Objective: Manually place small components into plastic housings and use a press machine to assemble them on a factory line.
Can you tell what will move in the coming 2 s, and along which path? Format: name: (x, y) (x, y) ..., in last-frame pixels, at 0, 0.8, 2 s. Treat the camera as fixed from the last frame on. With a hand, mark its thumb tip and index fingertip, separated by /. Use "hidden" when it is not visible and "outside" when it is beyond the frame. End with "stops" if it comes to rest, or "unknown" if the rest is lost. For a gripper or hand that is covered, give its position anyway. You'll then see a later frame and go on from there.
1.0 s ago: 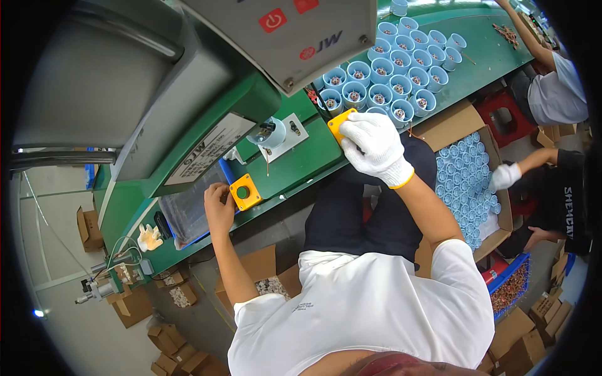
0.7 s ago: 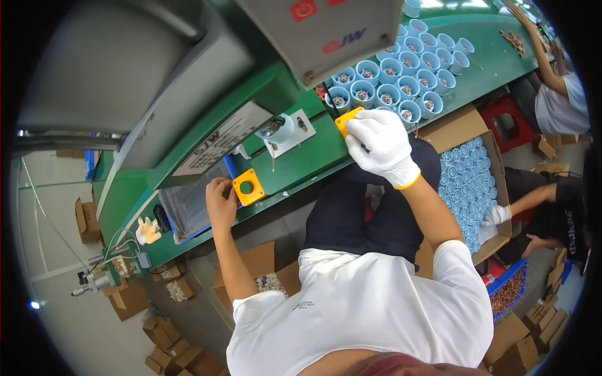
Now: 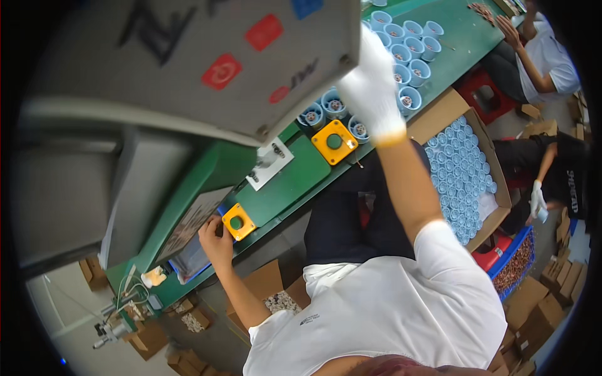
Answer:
light blue plastic housing: (433, 31) (439, 32) (258, 172)
right hand: (312, 53)/(330, 48) (445, 37)/(442, 31) (255, 175)/(246, 147)

